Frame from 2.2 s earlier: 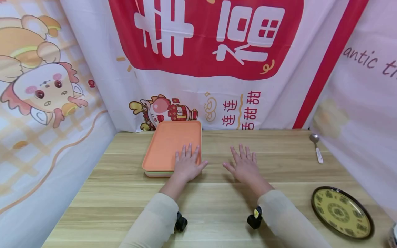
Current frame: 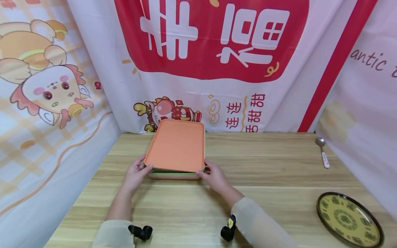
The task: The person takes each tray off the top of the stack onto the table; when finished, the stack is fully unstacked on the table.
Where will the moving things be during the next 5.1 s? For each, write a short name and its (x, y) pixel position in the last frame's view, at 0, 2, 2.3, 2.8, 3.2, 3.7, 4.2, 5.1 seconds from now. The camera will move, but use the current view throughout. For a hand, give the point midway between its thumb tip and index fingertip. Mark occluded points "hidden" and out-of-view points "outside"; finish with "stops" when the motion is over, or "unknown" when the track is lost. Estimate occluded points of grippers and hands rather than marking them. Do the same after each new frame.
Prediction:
orange tray: (177, 145) (120, 158) stops
left hand: (147, 159) (81, 177) (80, 179) (80, 183) (78, 182) (101, 166) (138, 164) (148, 168)

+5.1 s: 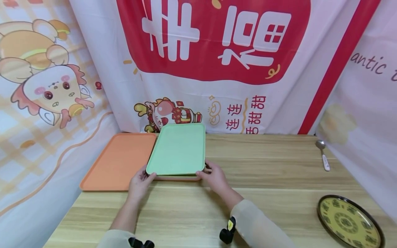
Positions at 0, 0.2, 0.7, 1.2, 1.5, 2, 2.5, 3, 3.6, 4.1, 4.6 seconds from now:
green tray: (178, 149) (178, 147) (180, 146) (195, 140) (210, 139) (232, 145) (234, 153) (232, 154) stops
right hand: (197, 165) (197, 161) (201, 159) (218, 155) (234, 155) (257, 160) (260, 166) (256, 167) (255, 170) (240, 161) (207, 162)

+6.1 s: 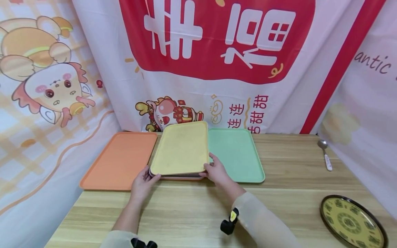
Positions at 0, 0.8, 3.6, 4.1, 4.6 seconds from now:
yellow tray: (182, 147) (220, 136) hidden (288, 159) (288, 159)
right hand: (204, 158) (248, 150) unknown

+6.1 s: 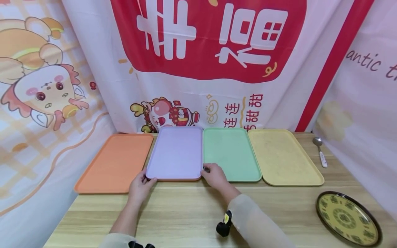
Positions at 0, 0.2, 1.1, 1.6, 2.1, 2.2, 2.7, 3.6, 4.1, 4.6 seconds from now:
purple tray: (177, 152) (177, 153) (178, 151) (191, 147) (220, 146) (225, 147) (229, 165) (223, 205) (230, 221) hidden
right hand: (199, 168) (198, 167) (199, 162) (215, 158) (248, 156) (253, 156) (263, 157) (252, 174) (248, 180) unknown

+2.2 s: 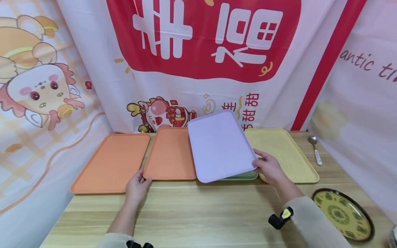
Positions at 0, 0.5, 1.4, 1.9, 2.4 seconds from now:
purple tray: (221, 146) (226, 164) (220, 203) (227, 219) hidden
right hand: (249, 155) (259, 156) (248, 173) (245, 178) unknown

